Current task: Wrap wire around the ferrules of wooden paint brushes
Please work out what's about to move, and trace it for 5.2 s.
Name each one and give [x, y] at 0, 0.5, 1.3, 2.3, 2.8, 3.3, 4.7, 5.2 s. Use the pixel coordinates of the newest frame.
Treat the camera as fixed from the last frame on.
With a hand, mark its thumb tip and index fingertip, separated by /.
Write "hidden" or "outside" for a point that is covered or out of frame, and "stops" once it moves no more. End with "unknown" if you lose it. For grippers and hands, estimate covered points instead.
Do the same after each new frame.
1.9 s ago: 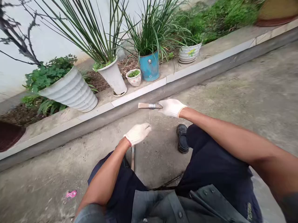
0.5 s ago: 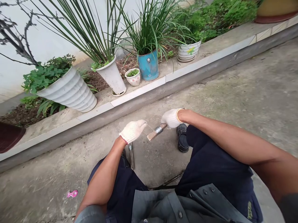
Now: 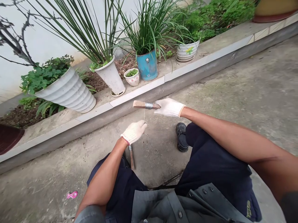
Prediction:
wooden brush with thick wire coil: [153, 106] [161, 128] [158, 103] [152, 103] [150, 110] [148, 116] [160, 148] [146, 132]
thin metal wire: [145, 115] [151, 128] [149, 116] [147, 114] [152, 129] [144, 123] hidden hidden
worn wooden brush with wire band: [132, 158] [131, 158] [132, 159] [133, 158] [132, 158] [132, 162] [131, 177] [129, 181]
left hand: [146, 125]/[146, 130] [145, 124]/[146, 128] [149, 125]/[148, 127] [148, 125]/[148, 131] [149, 127]/[149, 130] [147, 128]/[146, 136] [147, 148]/[147, 153] [145, 148]/[146, 156]
right hand: [155, 112]/[158, 111] [172, 128]/[169, 128] [163, 108]/[163, 106] [151, 113]/[152, 113] unknown

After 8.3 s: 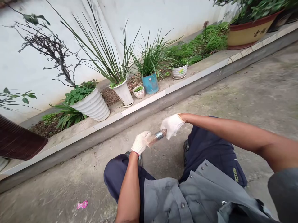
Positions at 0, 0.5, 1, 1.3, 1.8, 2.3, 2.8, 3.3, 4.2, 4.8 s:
wooden brush with thick wire coil: [162, 134] [160, 122] [161, 130] [153, 113] [154, 116] [154, 119] [163, 130] [159, 126] [162, 133] [156, 115]
thin metal wire: hidden hidden hidden [147, 123] [154, 135] hidden hidden hidden hidden hidden
worn wooden brush with wire band: [141, 162] [142, 162] [140, 161] [141, 161] [140, 161] [140, 161] [144, 161] [145, 159] [146, 157] [143, 154]
right hand: [169, 140]/[169, 137] [167, 123]/[165, 121] [168, 136]/[168, 132] [157, 123]/[158, 120] unknown

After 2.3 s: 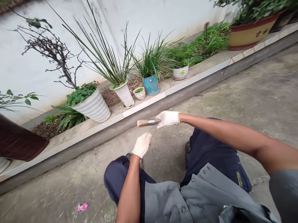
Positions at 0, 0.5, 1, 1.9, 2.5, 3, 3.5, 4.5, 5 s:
wooden brush with thick wire coil: [155, 121] [164, 132] [160, 128] [163, 136] [157, 117] [158, 123] [157, 117] [157, 113] [165, 135]
thin metal wire: hidden hidden hidden hidden hidden hidden [153, 121] [155, 120] [159, 131]
worn wooden brush with wire band: [141, 164] [145, 164] [146, 161] [147, 159] [144, 156] [142, 150] [143, 149] stops
left hand: [150, 135]/[152, 140] [154, 138]/[155, 142] [156, 136]/[156, 141] [153, 137]/[153, 143] [152, 132]/[152, 138] [152, 124]/[152, 130] [155, 126]/[155, 131] stops
right hand: [158, 128]/[161, 126] [169, 130]/[167, 130] [165, 133]/[167, 131] [168, 140]/[168, 138] [163, 119]/[162, 118] [161, 127]/[163, 125] [163, 118]/[163, 118] [158, 116]/[161, 116] [172, 132]/[171, 133]

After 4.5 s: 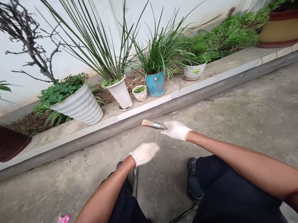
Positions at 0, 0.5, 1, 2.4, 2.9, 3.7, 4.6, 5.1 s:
wooden brush with thick wire coil: [160, 126] [167, 160] [162, 127] [164, 133] [171, 166] [170, 148] [164, 126] [166, 164]
thin metal wire: [156, 137] [160, 155] [156, 135] [158, 141] hidden hidden [163, 139] [161, 154]
left hand: [158, 148]/[158, 154] [157, 150]/[156, 154] [156, 143]/[157, 150] [160, 151]/[160, 156] [160, 155]/[158, 157] [160, 151]/[160, 154] [161, 151]/[160, 156] [156, 147]/[156, 151]
right hand: [161, 132]/[164, 131] [178, 159]/[176, 158] [160, 136]/[163, 138] [170, 138]/[170, 137] [181, 170]/[181, 166] [180, 150]/[177, 148] [169, 132]/[170, 131] [177, 164]/[175, 163]

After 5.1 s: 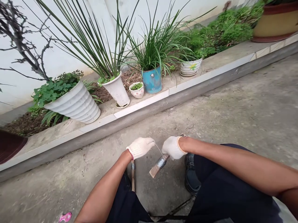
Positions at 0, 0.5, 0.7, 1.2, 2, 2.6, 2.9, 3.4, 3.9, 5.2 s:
wooden brush with thick wire coil: [164, 159] [159, 126] [160, 123] [164, 152] [166, 128] [157, 123] [159, 118] [156, 141] [155, 110] [161, 124]
thin metal wire: [159, 149] [155, 134] [159, 135] [157, 146] hidden hidden [156, 129] [155, 126] [153, 123] [153, 135]
left hand: [154, 143]/[154, 146] [157, 144]/[155, 150] [158, 146]/[157, 150] [154, 142]/[153, 145] [152, 136]/[152, 140] [150, 135]/[149, 141] [156, 140]/[156, 145] [147, 132]/[146, 137] [152, 135]/[150, 142] [151, 136]/[151, 141]
right hand: [174, 159]/[172, 157] [160, 133]/[165, 132] [165, 129]/[167, 129] [173, 156]/[172, 152] [173, 131]/[171, 129] [158, 130]/[160, 128] [165, 122]/[164, 120] [163, 143]/[163, 142] [157, 115]/[160, 114] [169, 128]/[167, 126]

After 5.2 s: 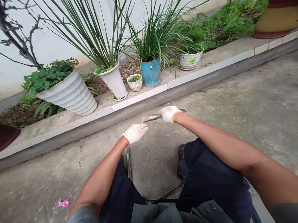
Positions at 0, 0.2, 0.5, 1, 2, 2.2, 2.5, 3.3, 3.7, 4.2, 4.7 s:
wooden brush with thick wire coil: [157, 116] [157, 129] [156, 126] [156, 110] [157, 107] [159, 120] [156, 133] [159, 131] [155, 116] [161, 128] [154, 112]
thin metal wire: [149, 126] [149, 128] [149, 125] [148, 119] [149, 117] hidden hidden hidden [149, 123] [149, 121] [149, 120]
worn wooden brush with wire band: [129, 162] [128, 162] [128, 163] [131, 163] [130, 163] [128, 163] [128, 163] [129, 165] [132, 164] [131, 164] [135, 165]
right hand: [165, 120]/[163, 118] [167, 130]/[165, 129] [162, 131]/[163, 129] [161, 114]/[161, 113] [160, 111]/[161, 111] [167, 122]/[165, 122] [164, 135]/[163, 135] [169, 132]/[167, 132] [158, 125]/[160, 124] [170, 129]/[168, 127] [157, 120]/[158, 120]

